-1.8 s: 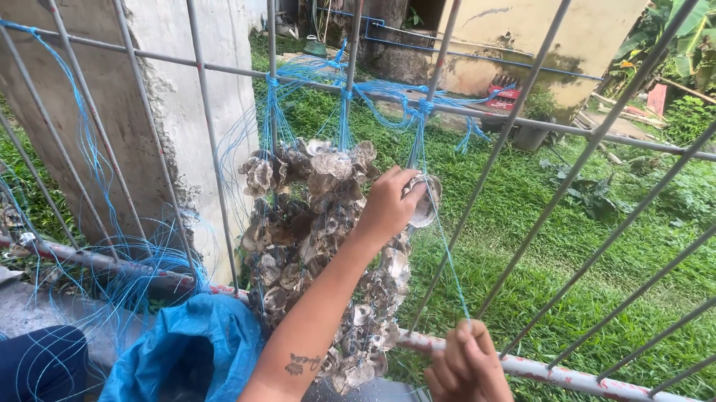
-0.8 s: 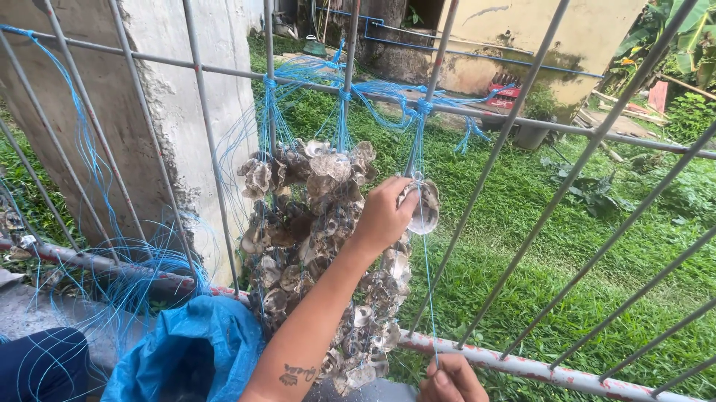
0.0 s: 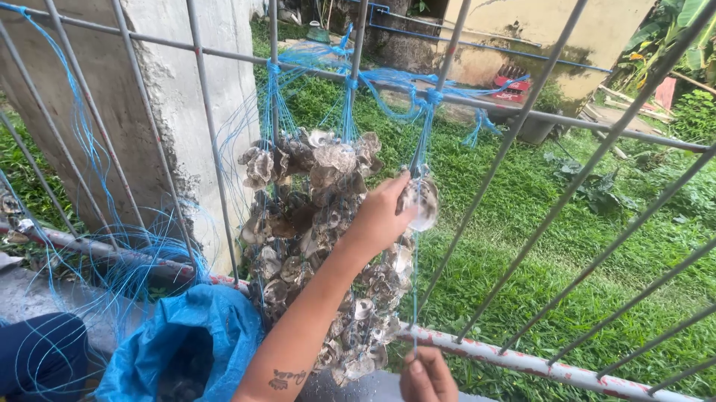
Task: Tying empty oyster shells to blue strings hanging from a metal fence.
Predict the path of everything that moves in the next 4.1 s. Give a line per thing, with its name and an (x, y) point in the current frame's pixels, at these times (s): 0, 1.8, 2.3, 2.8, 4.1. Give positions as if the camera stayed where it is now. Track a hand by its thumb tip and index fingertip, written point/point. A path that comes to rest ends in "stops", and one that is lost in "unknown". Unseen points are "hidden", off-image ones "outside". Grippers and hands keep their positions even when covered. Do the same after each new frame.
large oyster shell: (422, 204) (394, 193) stops
blue string: (415, 279) (420, 333) (440, 347) (464, 334) (430, 314)
left hand: (419, 206)/(406, 173) (355, 294)/(354, 294) (173, 364)/(172, 365) (197, 334)/(200, 330) (206, 334)/(205, 329)
right hand: (416, 364)/(410, 361) outside (552, 360)/(548, 393) (521, 362)/(509, 365) (487, 365)/(475, 349)

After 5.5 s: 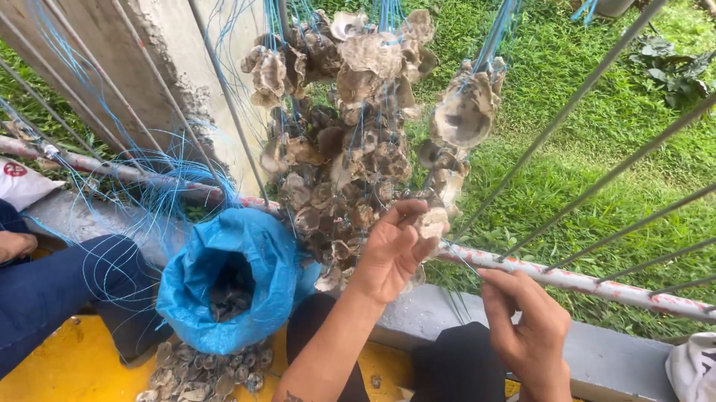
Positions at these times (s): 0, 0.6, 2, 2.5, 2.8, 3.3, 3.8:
small pale oyster shell: (432, 222) (456, 233) (458, 268) (450, 270) (413, 245) (425, 244) (437, 229)
blue string: (459, 256) (469, 251) (464, 261) (482, 258) (496, 260) (456, 250) (514, 261)
left hand: (411, 228)/(421, 206) (448, 249)/(437, 213) (477, 287)/(465, 235) (466, 279)/(459, 265) (420, 249)/(415, 239) (438, 243)/(433, 234) (449, 234)/(438, 210)
right hand: (488, 283)/(488, 270) (486, 269)/(486, 257) (480, 258)/(456, 248) (530, 265)/(504, 235) (631, 271)/(602, 250) (465, 278)/(478, 242) (484, 262)/(483, 255)

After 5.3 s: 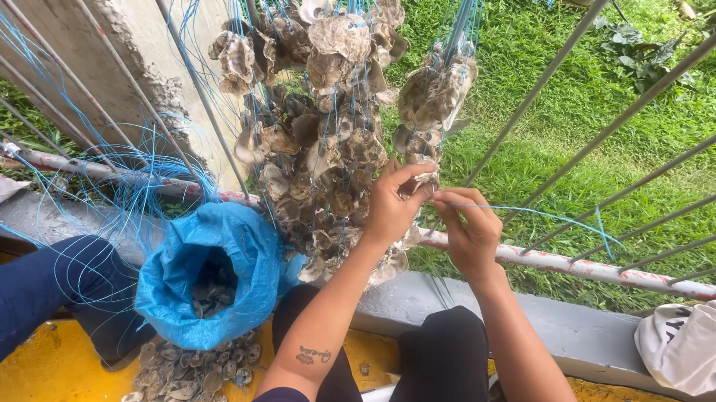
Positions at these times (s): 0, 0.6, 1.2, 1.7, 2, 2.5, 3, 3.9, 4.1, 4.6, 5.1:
small pale oyster shell: (421, 179) (428, 200) (431, 195) (427, 175) (425, 168) (426, 179) (424, 178) (429, 187) stops
blue string: (481, 207) (470, 205) (461, 207) (444, 150) (438, 161) (449, 173) (446, 165) (460, 191) (461, 204) (438, 248) (417, 258)
left hand: (434, 187)/(433, 166) (441, 206)/(441, 193) (448, 205)/(447, 183) (426, 194)/(441, 181) (423, 191)/(437, 176) (435, 189)/(437, 171) (433, 186)/(436, 173) (438, 192)/(443, 177) (441, 193)/(445, 178) (435, 190)/(431, 179) (438, 195)/(432, 188)
right hand: (438, 202)/(439, 195) (445, 212)/(450, 210) (472, 211)/(489, 196) (459, 167)/(442, 151) (456, 172)/(440, 159) (454, 184)/(453, 176) (444, 183)/(440, 173) (465, 210)/(461, 213) (462, 233)/(460, 230) (435, 296)/(429, 293) (409, 334)/(398, 329)

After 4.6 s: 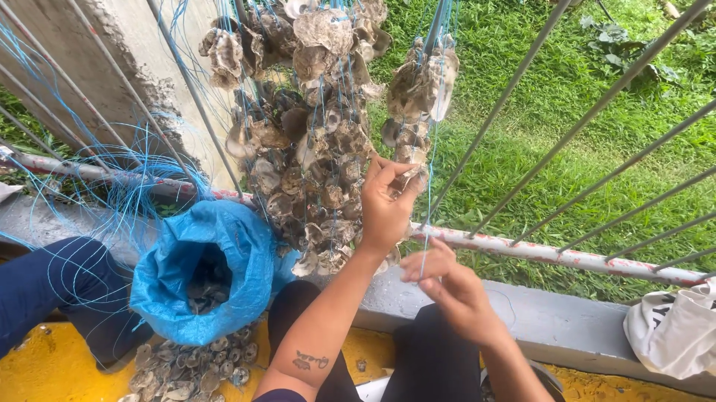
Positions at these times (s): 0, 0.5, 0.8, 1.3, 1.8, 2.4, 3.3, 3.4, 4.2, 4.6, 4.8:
small pale oyster shell: (412, 179) (415, 183) (410, 185) (408, 173) (411, 156) stops
blue string: (426, 234) (408, 248) (405, 251) (416, 234) (417, 234) (415, 249) (409, 265) (410, 259) (413, 260) (416, 270) (424, 274)
left hand: (423, 179)/(418, 169) (426, 185)/(420, 179) (421, 186)/(416, 183) (414, 194)/(406, 172) (415, 244)/(420, 238) (396, 239)/(399, 244) (223, 262)/(218, 261) (229, 254)/(223, 253) (233, 222)/(226, 223) (214, 247)/(206, 248) (194, 262)/(186, 269)
right hand: (424, 281)/(418, 279) (401, 322)/(390, 318) (399, 331)/(391, 328) (408, 304)/(399, 301) (423, 261)/(415, 257) (509, 245)/(490, 248) (471, 248)/(456, 244) (466, 246)/(452, 244) (456, 252)/(442, 249) (462, 258)/(452, 252) (461, 262)/(455, 258)

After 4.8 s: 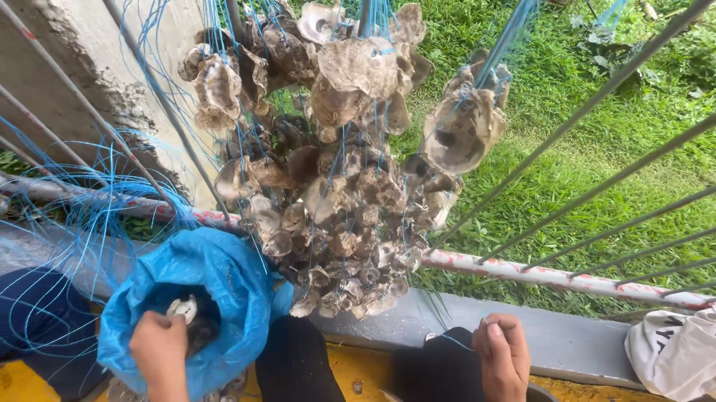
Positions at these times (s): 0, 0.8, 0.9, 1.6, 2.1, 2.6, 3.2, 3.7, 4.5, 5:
small whitish oyster shell: (182, 309) (449, 305) (452, 304) (443, 290) (453, 303) (472, 327) (471, 343) (424, 294) (453, 322) (432, 286)
blue string: (453, 341) (546, 318) (545, 319) (494, 315) (484, 322) (457, 333) (491, 344) (501, 332) (487, 327) (485, 295)
left hand: (178, 315)/(168, 323) (430, 306)/(424, 308) (434, 305)/(429, 306) (431, 298)/(434, 279) (446, 308)/(437, 293) (468, 330)/(455, 312) (485, 348)/(482, 326) (441, 296)/(438, 282) (466, 312)/(461, 303) (444, 284)/(436, 271)
right hand: (495, 329)/(488, 323) (564, 340)/(562, 331) (559, 338)/(558, 330) (512, 330)/(515, 324) (494, 333)/(495, 322) (467, 342)/(481, 321) (501, 349)/(501, 347) (637, 379)/(616, 378) (509, 343)/(492, 317) (465, 295)/(460, 288)

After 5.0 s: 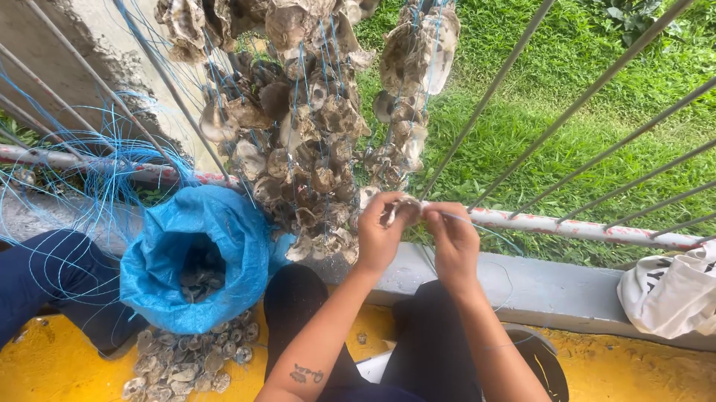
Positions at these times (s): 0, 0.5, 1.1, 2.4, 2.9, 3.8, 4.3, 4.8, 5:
small whitish oyster shell: (402, 211) (390, 193) (393, 207) (387, 222) (388, 223) (384, 221) (387, 222) (394, 230) (392, 228)
blue string: (450, 216) (440, 213) (422, 201) (413, 212) (412, 198) (390, 250) (396, 261) (395, 270) (392, 270)
left hand: (412, 208)/(406, 198) (398, 186)/(388, 180) (404, 200)/(397, 192) (399, 221)/(398, 213) (402, 226)/(400, 217) (391, 218)/(388, 211) (395, 220)/(392, 212) (403, 227)/(399, 217) (398, 222)/(395, 214)
right hand: (431, 217)/(427, 211) (410, 199)/(406, 190) (443, 203)/(440, 191) (412, 225)/(414, 215) (412, 218)/(409, 213) (394, 280)/(395, 274) (401, 298)/(394, 294) (394, 310)/(389, 304) (392, 303)/(387, 297)

